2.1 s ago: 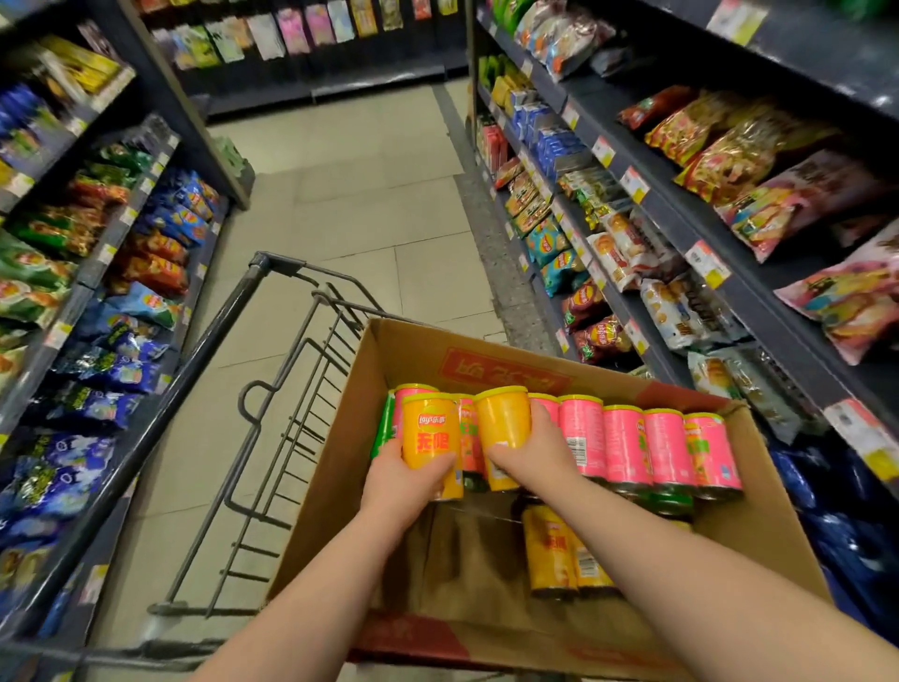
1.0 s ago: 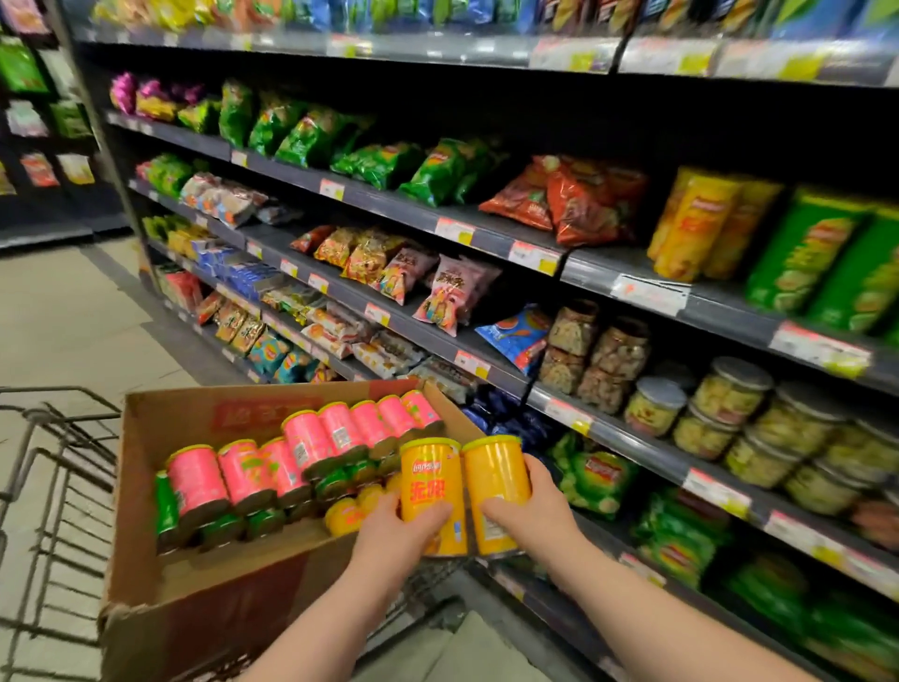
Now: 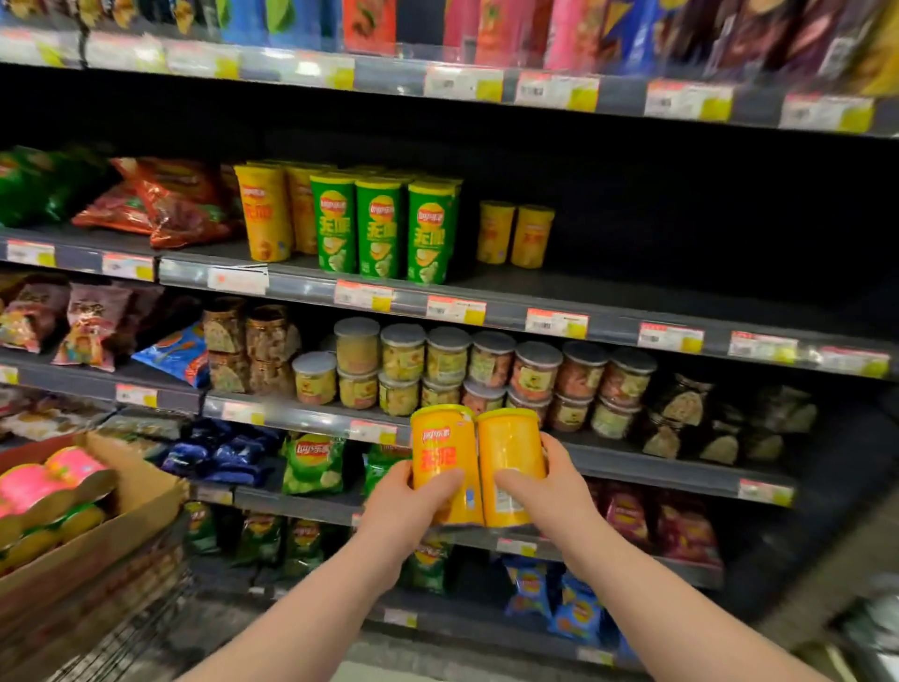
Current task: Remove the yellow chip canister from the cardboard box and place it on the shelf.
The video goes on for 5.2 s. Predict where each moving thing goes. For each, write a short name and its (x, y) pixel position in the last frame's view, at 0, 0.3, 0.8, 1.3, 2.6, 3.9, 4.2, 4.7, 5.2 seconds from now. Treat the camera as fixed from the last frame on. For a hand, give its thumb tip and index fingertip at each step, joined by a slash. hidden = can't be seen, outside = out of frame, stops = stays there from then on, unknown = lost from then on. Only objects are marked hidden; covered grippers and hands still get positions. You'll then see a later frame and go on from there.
small yellow chip canister: (511, 467) (537, 391) (522, 266) (505, 252) (494, 242) stops
small yellow chip canister: (445, 465) (478, 385) (450, 280) (433, 270) (463, 258) (533, 245) (532, 246) (531, 240) (529, 239)
left hand: (460, 463)/(445, 465) (488, 388)/(477, 391) (458, 283)/(452, 283) (441, 275)/(432, 272) (471, 261)/(460, 262) (515, 280)/(501, 283) (514, 283)/(496, 293) stops
right hand: (492, 466)/(522, 429) (521, 392)/(552, 359) (506, 264)/(548, 240) (486, 253)/(528, 228) (483, 265)/(503, 248) (525, 254)/(536, 238) (518, 264)/(540, 246) (522, 258)/(543, 242) (526, 265)/(552, 251)

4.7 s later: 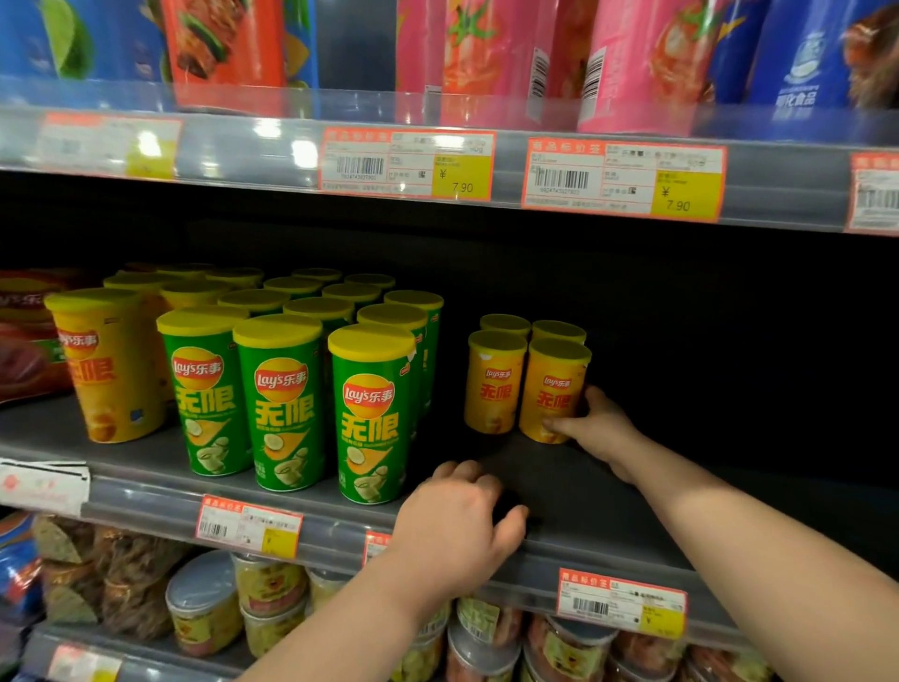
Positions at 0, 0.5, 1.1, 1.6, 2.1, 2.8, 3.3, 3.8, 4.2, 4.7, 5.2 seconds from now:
left hand: (525, 508)/(494, 516) (526, 508)/(495, 507) (515, 571)/(493, 543) outside outside unknown
right hand: (541, 419)/(571, 384) (548, 435)/(588, 403) (547, 521)/(557, 489) outside outside unknown

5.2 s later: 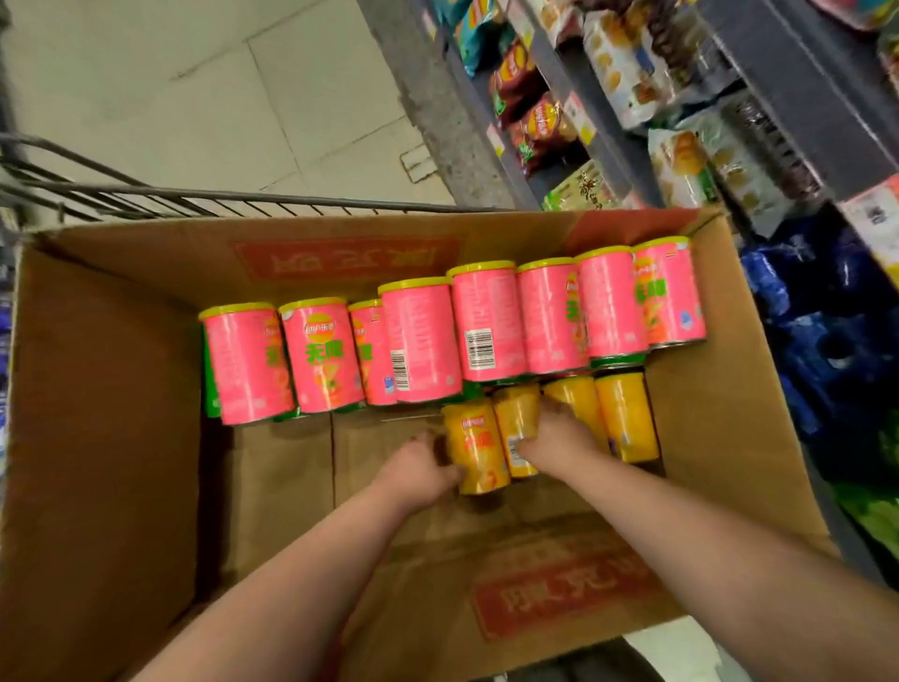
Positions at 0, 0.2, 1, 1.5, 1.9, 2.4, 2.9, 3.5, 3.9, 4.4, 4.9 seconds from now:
small yellow chip canister: (520, 429) (512, 441) (523, 457) (532, 489) (543, 591) outside outside hidden hidden hidden hidden
small yellow chip canister: (475, 444) (463, 447) (467, 471) (454, 497) (434, 584) outside outside hidden hidden hidden hidden
left hand: (465, 465)/(438, 439) (475, 459)/(444, 442) (492, 480)/(461, 473) (484, 516)/(456, 484) (463, 633)/(440, 550) outside outside unknown
right hand: (513, 438)/(539, 399) (504, 445)/(533, 415) (499, 472)/(531, 428) (507, 498)/(564, 446) (506, 606)/(602, 530) outside outside unknown

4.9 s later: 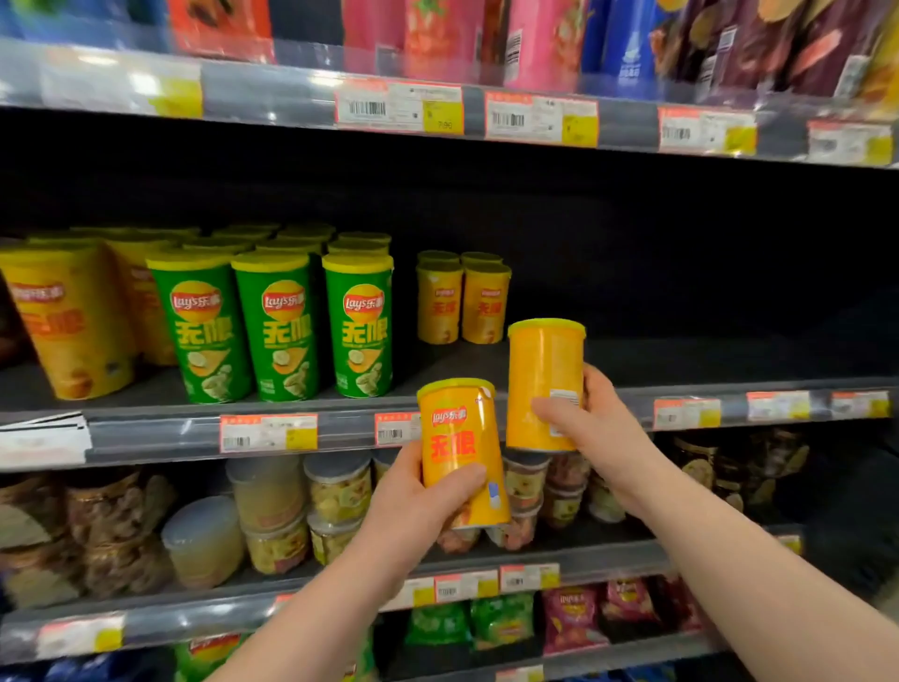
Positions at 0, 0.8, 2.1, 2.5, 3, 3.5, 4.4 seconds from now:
small yellow chip canister: (545, 384) (457, 325) (442, 319) stops
small yellow chip canister: (462, 453) (423, 401) (438, 389) (449, 378) (501, 332) (500, 322) (493, 317)
left hand: (479, 464)/(460, 446) (446, 408)/(412, 393) (459, 396)/(427, 384) (470, 384)/(438, 370) (533, 362)/(487, 310) (510, 406)/(466, 372) (513, 407)/(467, 376)
right hand: (527, 398)/(556, 360) (440, 343)/(475, 309) (434, 353)/(453, 323) (438, 342)/(460, 319) (487, 335)/(491, 301) (487, 350)/(509, 309) (490, 347)/(511, 318)

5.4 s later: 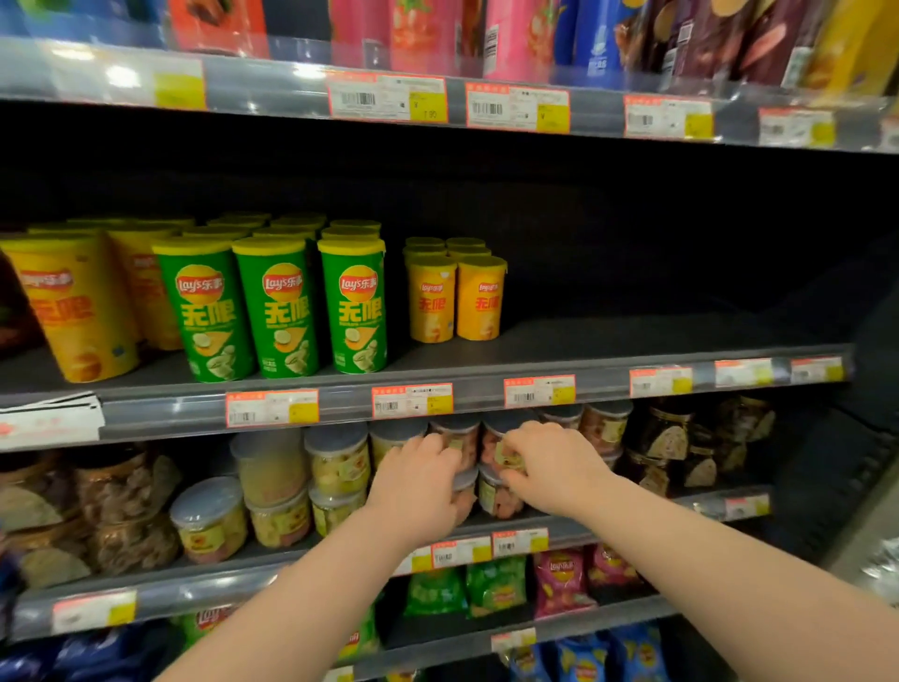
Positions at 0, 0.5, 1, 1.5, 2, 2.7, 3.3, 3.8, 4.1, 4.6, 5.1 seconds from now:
left hand: (470, 488)/(454, 465) (472, 656)/(440, 613) outside outside unknown
right hand: (500, 462)/(500, 443) (501, 631)/(496, 591) outside outside outside outside outside outside outside outside outside

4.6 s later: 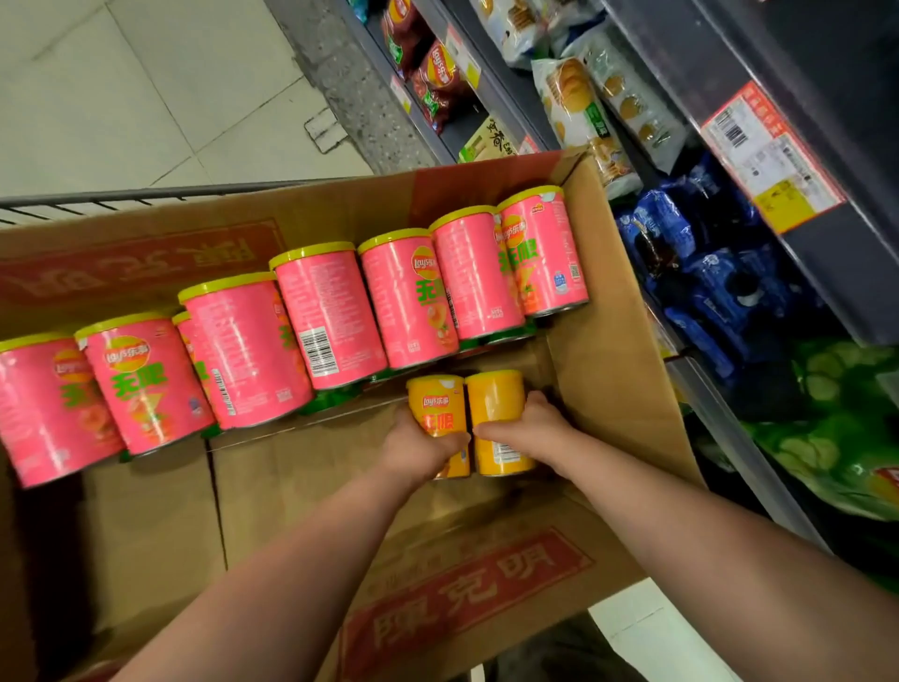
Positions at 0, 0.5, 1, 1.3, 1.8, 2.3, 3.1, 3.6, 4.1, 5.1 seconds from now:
small yellow chip canister: (499, 422) (500, 433) (445, 561) outside outside hidden hidden hidden hidden hidden
small yellow chip canister: (440, 426) (420, 449) (296, 592) outside outside outside hidden hidden hidden hidden
left hand: (469, 434)/(429, 413) (457, 473)/(406, 424) outside/(291, 545) outside outside unknown
right hand: (471, 428)/(515, 401) (456, 443)/(512, 407) (363, 583)/(467, 501) outside outside unknown

